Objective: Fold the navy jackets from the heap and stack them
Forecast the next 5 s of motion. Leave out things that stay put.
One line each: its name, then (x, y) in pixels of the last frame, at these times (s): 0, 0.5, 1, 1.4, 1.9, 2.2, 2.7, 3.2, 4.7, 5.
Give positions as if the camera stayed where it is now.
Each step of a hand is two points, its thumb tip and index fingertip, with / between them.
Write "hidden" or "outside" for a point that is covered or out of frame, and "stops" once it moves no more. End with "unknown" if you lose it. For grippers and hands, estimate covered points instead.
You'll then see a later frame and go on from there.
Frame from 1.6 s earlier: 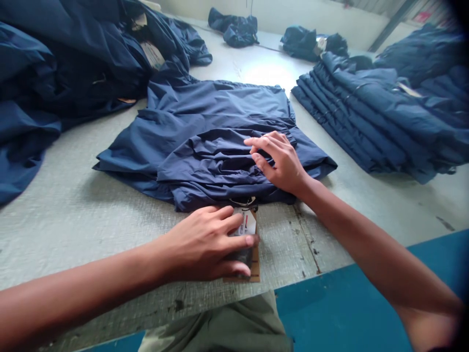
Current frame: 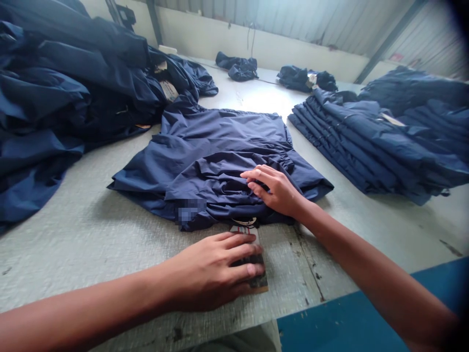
navy jacket: (222, 164) (222, 164) (222, 164) (222, 164) (222, 164) (233, 173) (235, 181) (232, 181) (241, 196) (239, 191)
left hand: (256, 289)/(265, 274) (246, 280)/(268, 270) (213, 188)/(214, 168) (215, 193)/(214, 173) (216, 207)/(216, 185) (201, 153)/(201, 144) (194, 110)/(196, 109) (197, 111)/(194, 108) (54, 161)/(103, 150) (81, 211)/(131, 197)
right hand: (250, 185)/(240, 179) (265, 166)/(259, 150) (252, 178)/(247, 162) (253, 180)/(247, 165) (256, 186)/(249, 174) (259, 158)/(253, 152) (272, 121)/(267, 119) (269, 121)/(268, 119) (363, 175)/(349, 170) (349, 208)/(323, 203)

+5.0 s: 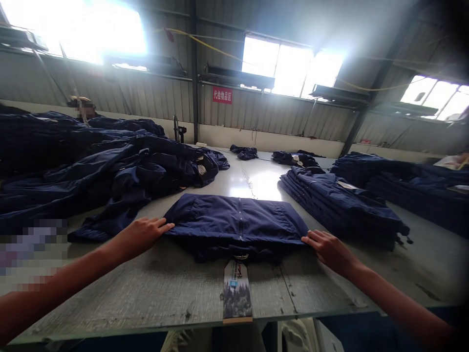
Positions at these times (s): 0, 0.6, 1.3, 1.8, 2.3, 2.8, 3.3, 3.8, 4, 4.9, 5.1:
navy jacket: (238, 225) (238, 226) (234, 216) stops
left hand: (152, 229)/(174, 227) (171, 235)/(182, 216) (200, 204)/(199, 196) (232, 195)/(231, 188) (233, 200)/(230, 195) (228, 200)/(225, 194) (218, 201)/(220, 196) (214, 201)/(216, 197) (215, 201)/(215, 196) (205, 196)/(207, 194) (207, 197)/(207, 194)
right hand: (320, 244)/(302, 240) (300, 238)/(294, 233) (272, 218)/(270, 209) (244, 197)/(246, 191) (240, 201)/(241, 196) (252, 201)/(253, 196) (269, 200)/(269, 197) stops

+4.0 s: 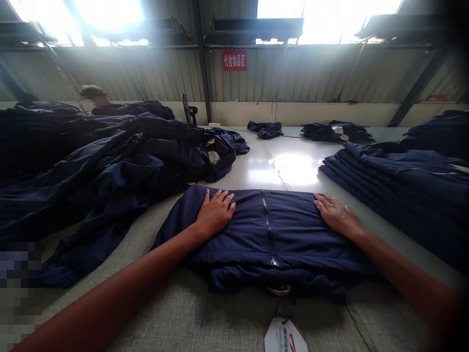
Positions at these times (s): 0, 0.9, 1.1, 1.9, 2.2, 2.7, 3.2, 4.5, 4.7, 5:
left hand: (234, 204)/(233, 195) (219, 196)/(222, 192) (221, 198)/(223, 192) (221, 198)/(222, 192) (221, 198)/(223, 193) (221, 198)/(223, 193) (250, 224)/(250, 210) (235, 280)/(239, 246) (228, 278)/(238, 246) (226, 276)/(231, 242)
right hand: (316, 201)/(314, 194) (316, 201)/(314, 194) (317, 201)/(315, 194) (317, 201)/(315, 195) (318, 201)/(316, 195) (318, 202)/(316, 195) (300, 226)/(290, 216) (324, 295)/(309, 258) (331, 290)/(309, 260) (328, 288)/(316, 253)

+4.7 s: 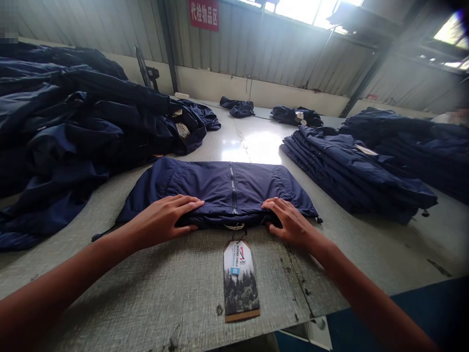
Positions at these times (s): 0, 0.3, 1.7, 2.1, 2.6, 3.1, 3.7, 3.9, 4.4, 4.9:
navy jacket: (226, 196) (226, 193) (227, 240) (229, 248) (237, 204) stops
forest-print hang tag: (240, 280) (240, 280) (257, 259) (240, 225) (242, 181) (239, 183) (247, 143) (245, 136) (234, 147) (241, 181)
left hand: (196, 225)/(205, 203) (195, 224)/(199, 201) (110, 188)/(107, 180) (189, 190)/(188, 195) (212, 159)/(220, 156) (226, 176)/(231, 172) (226, 175)/(234, 170) (227, 176)/(238, 172) (224, 172)/(231, 170) (231, 176)/(236, 175)

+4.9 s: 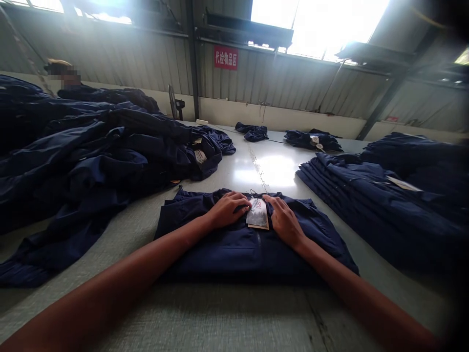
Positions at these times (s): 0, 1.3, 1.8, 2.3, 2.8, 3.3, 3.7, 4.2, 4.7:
forest-print hang tag: (257, 214) (260, 217) (262, 217) (263, 218) (265, 219) (267, 219) (272, 219) stops
left hand: (247, 209)/(252, 208) (244, 208)/(250, 206) (244, 208)/(249, 208) (245, 209)/(253, 210) (243, 209)/(255, 209) (245, 208)/(252, 210) (242, 205)/(246, 196) (242, 206)/(245, 196) (230, 197)/(232, 190)
right hand: (275, 214)/(261, 197) (268, 215)/(264, 203) (268, 214)/(261, 209) (268, 214)/(262, 208) (267, 215)/(261, 208) (268, 215)/(261, 208) (267, 212)/(265, 202) (277, 208)/(276, 198) (281, 210)/(278, 199)

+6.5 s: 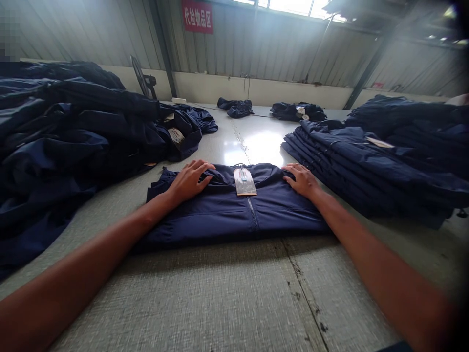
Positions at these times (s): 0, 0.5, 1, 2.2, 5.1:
navy jacket: (240, 204) (240, 204) (240, 204) (231, 240) (396, 136)
forest-print hang tag: (245, 182) (245, 182) (245, 182) (245, 182) (385, 125)
left hand: (211, 177)/(214, 169) (216, 183)/(215, 175) (212, 185)/(214, 175) (170, 201)/(161, 197) unknown
right hand: (284, 177)/(281, 170) (282, 176)/(278, 174) (280, 179)/(278, 172) (307, 202)/(309, 196) (462, 168)/outside

